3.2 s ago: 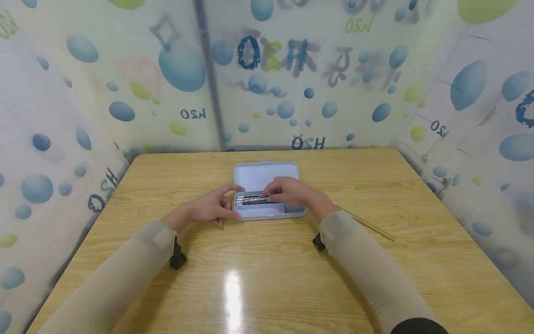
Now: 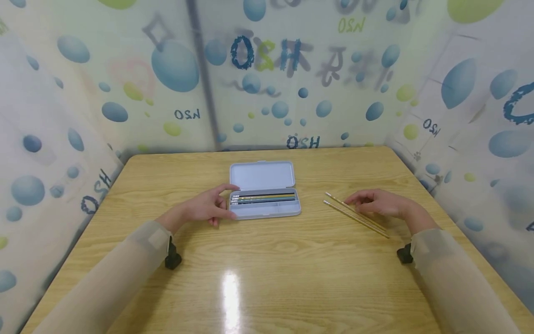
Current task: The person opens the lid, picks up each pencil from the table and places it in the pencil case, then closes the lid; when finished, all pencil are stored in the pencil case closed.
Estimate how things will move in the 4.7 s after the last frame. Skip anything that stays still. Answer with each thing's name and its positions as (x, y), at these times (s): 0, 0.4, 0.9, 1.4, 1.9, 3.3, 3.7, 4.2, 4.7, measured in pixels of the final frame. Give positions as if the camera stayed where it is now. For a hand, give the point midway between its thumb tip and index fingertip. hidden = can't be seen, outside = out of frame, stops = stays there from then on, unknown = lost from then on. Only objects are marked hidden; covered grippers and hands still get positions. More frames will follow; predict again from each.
yellow pencil with eraser: (355, 211) (355, 210) (354, 205) (345, 192) (320, 189) (264, 193) stops
right hand: (346, 207) (346, 208) (347, 203) (340, 192) (321, 190) (263, 192) (265, 192) (286, 193) (322, 202)

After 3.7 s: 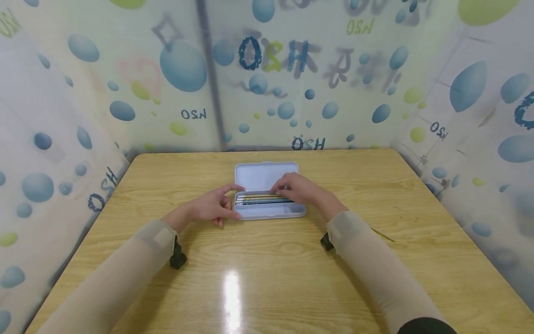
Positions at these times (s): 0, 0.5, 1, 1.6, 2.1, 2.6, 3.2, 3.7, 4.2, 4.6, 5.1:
yellow pencil with eraser: (374, 230) (374, 230) (374, 230) (364, 223) (363, 222) (358, 217) (355, 203) (336, 192) (311, 188) (288, 192) (271, 195)
right hand: (271, 193) (291, 194) (327, 204) (350, 217) (351, 220) (351, 217) (349, 204) (332, 193) (306, 190) (287, 194) (271, 196)

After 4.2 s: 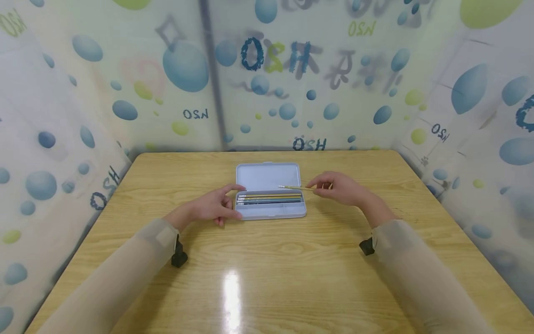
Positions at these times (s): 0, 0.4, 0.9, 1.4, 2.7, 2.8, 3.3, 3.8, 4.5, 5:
yellow pencil with eraser: (312, 188) (289, 192) (272, 195) stops
left hand: (239, 203) (239, 203) (239, 202) (239, 202) (239, 202) (239, 202) (236, 196) (230, 173) (235, 168) (233, 168)
right hand: (307, 191) (287, 194) (271, 196) (268, 195) (276, 195) (280, 194) (299, 190) (300, 175) (293, 167) (295, 168)

